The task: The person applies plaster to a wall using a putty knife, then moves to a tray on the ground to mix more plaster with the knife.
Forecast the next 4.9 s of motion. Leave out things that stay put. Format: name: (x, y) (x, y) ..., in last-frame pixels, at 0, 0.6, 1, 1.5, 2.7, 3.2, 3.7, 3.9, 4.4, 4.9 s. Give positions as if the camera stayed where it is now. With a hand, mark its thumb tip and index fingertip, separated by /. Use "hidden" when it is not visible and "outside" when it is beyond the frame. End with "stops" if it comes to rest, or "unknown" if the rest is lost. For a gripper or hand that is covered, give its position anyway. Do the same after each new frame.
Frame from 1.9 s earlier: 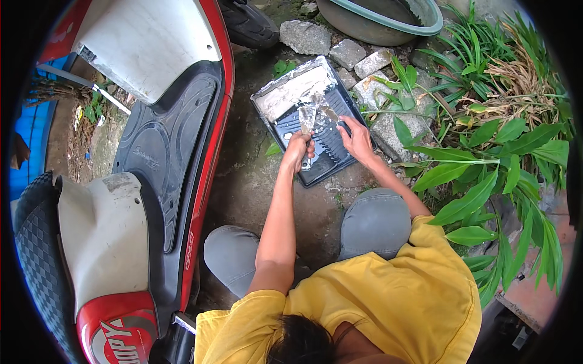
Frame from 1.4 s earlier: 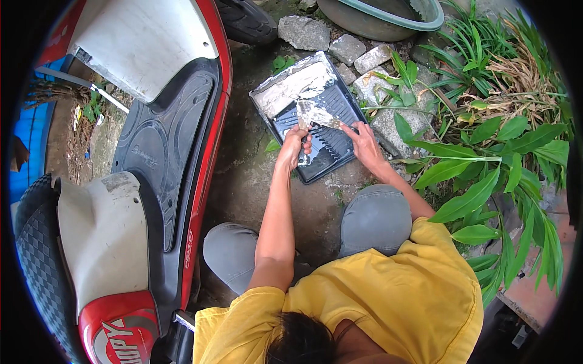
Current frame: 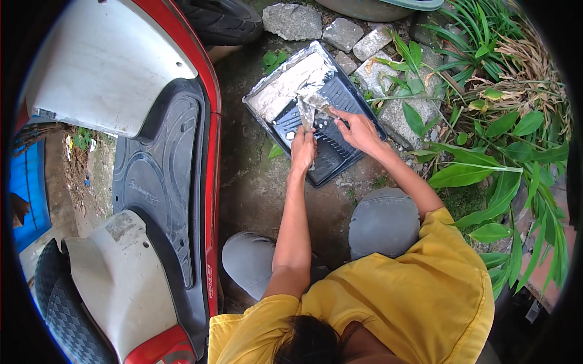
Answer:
putty knife with black handle: (308, 130) (317, 128) (316, 114) (327, 95) (270, 122) (279, 134) (322, 121) (327, 129) stops
putty knife with blue handle: (326, 109) (346, 117) (380, 129) (381, 157) (306, 111) (310, 113) (354, 117) (358, 119) (354, 121) (347, 131)
left hand: (310, 131)/(314, 129) (318, 125)/(323, 124) (319, 111)/(325, 113) (321, 91)/(325, 97) (269, 118)/(277, 117) (278, 127)/(285, 129) (325, 120)/(327, 125) (329, 129)/(331, 132) stops
right hand: (340, 121)/(335, 108) (371, 132)/(353, 116) (389, 155)/(386, 136) (378, 169)/(380, 152) (312, 120)/(309, 110) (317, 123)/(316, 110) (359, 129)/(361, 113) (365, 130)/(364, 113) (364, 134)/(359, 116) (354, 142)/(348, 127)

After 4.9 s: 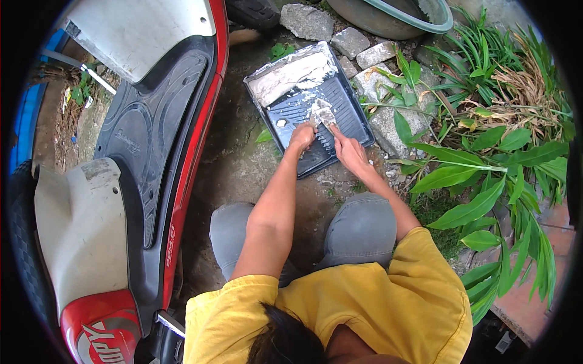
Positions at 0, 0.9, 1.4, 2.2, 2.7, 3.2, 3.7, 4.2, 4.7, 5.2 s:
putty knife with black handle: (311, 126) (313, 125) (309, 120) (310, 120) (310, 123) (310, 124) (312, 120) (295, 107) (300, 113) (291, 109)
putty knife with blue handle: (332, 126) (330, 117) (326, 115) (331, 112) (324, 119) (340, 108) (336, 109) (331, 117) (316, 105) (305, 104)
left hand: (311, 125)/(315, 129) (314, 126)/(317, 129) (311, 125)/(314, 129) (310, 122)/(314, 125) (312, 124)/(315, 127) (310, 125)/(313, 127) (314, 116)/(318, 121) (297, 105)/(301, 110) (298, 105)/(306, 111) (291, 105)/(300, 109)
right hand: (337, 137)/(333, 123) (335, 130)/(330, 112) (334, 126)/(327, 107) (336, 117)/(330, 108) (329, 129)/(325, 114) (343, 113)/(336, 104) (338, 116)/(335, 102) (340, 127)/(334, 114) (323, 108)/(317, 99) (315, 104)/(309, 97)

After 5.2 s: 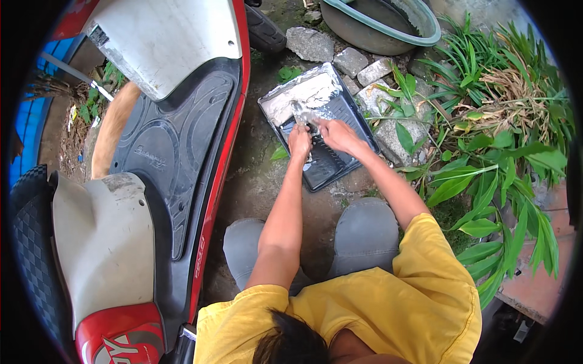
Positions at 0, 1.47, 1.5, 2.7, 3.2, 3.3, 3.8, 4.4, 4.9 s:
putty knife with black handle: (302, 127) (314, 127) (312, 127) (307, 131) (299, 124) (296, 116) (337, 77) (361, 11) (537, 299)
putty knife with blue handle: (315, 122) (336, 95) (336, 94) (345, 94) (356, 123) (354, 132) (385, 301) outside (405, 356)
left hand: (302, 123)/(310, 127) (313, 122)/(316, 127) (312, 122)/(315, 127) (313, 127)/(314, 129) (311, 118)/(314, 121) (306, 116)/(310, 121) (347, 81)/(350, 85) outside (540, 309)/(539, 303)
right hand: (325, 122)/(319, 116) (334, 96)/(342, 87) (335, 98)/(340, 88) (355, 106)/(350, 93) (358, 135)/(359, 126) (356, 148)/(359, 141) (377, 307)/(382, 308) (405, 357)/(401, 360) (404, 354)/(401, 356)

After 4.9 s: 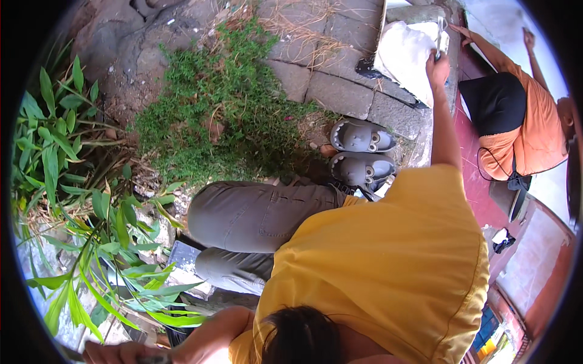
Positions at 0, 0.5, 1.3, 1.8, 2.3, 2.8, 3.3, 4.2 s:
putty knife with black handle: (96, 358) (269, 71) (263, 95) (265, 95) (271, 92) (279, 95) (277, 99) (294, 100)
putty knife with blue handle: (440, 45) (426, 102) (461, 59) (471, 58) (425, 93) (455, 67) (431, 10) (465, 56)
white plastic bag: (406, 55) (406, 55) (406, 55) (424, 57) (414, 57) (418, 59) (413, 47) (421, 52)
left hand: outside (290, 78)/(283, 69) (278, 99)/(273, 95) (281, 97)/(277, 94) (286, 95)/(281, 92) (296, 99)/(289, 95) (292, 102)/(287, 100) (305, 106)/(301, 100)
right hand: (435, 50)/(439, 52) (427, 93)/(425, 94) (448, 57)/(452, 62) (468, 55)/(476, 53) (420, 95)/(433, 80) (455, 64)/(463, 72) (431, 9)/(439, 15) (447, 53)/(448, 50)

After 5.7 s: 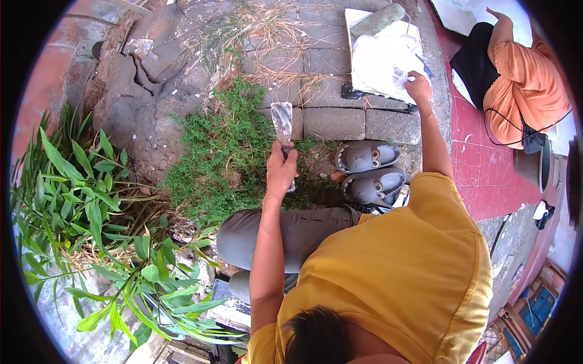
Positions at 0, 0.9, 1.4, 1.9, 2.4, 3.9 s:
putty knife with black handle: (285, 146) (287, 148) (294, 148) (294, 148) (267, 156) (241, 311)
putty knife with blue handle: (407, 76) (421, 84) (425, 79) (422, 82) (433, 67) (223, 293)
left hand: (293, 149)/(291, 145) (293, 149)/(294, 142) (296, 146)/(301, 141) (297, 146)/(301, 141) (262, 156)/(270, 144) (239, 312)/(237, 308)
right hand: (406, 78)/(407, 72) (418, 84)/(421, 82) (424, 79)/(428, 76) (419, 80)/(422, 79) (439, 74)/(439, 69) (227, 291)/(218, 291)

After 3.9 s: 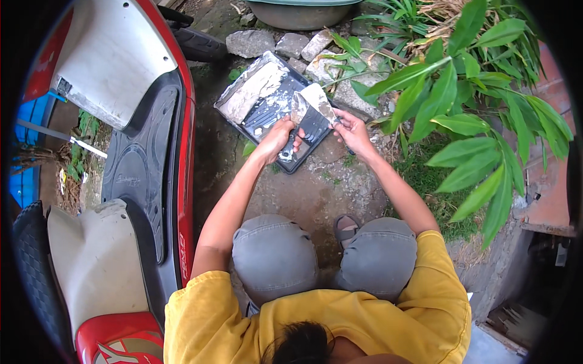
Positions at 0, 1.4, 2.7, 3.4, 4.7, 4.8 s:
putty knife with black handle: (294, 126) (311, 121) (289, 136) (267, 149) (279, 138) (277, 138)
putty knife with blue handle: (328, 112) (320, 111) (314, 104) (264, 112) (296, 119) (296, 118)
left hand: (295, 123)/(301, 122) (313, 120)/(315, 116) (289, 137)/(292, 131) (266, 152)/(268, 146) (278, 139)/(283, 130) (277, 138)/(283, 130)
right hand: (333, 123)/(333, 108) (323, 124)/(324, 108) (317, 107)/(314, 97) (270, 115)/(270, 108) (308, 127)/(296, 115) (309, 129)/(296, 116)

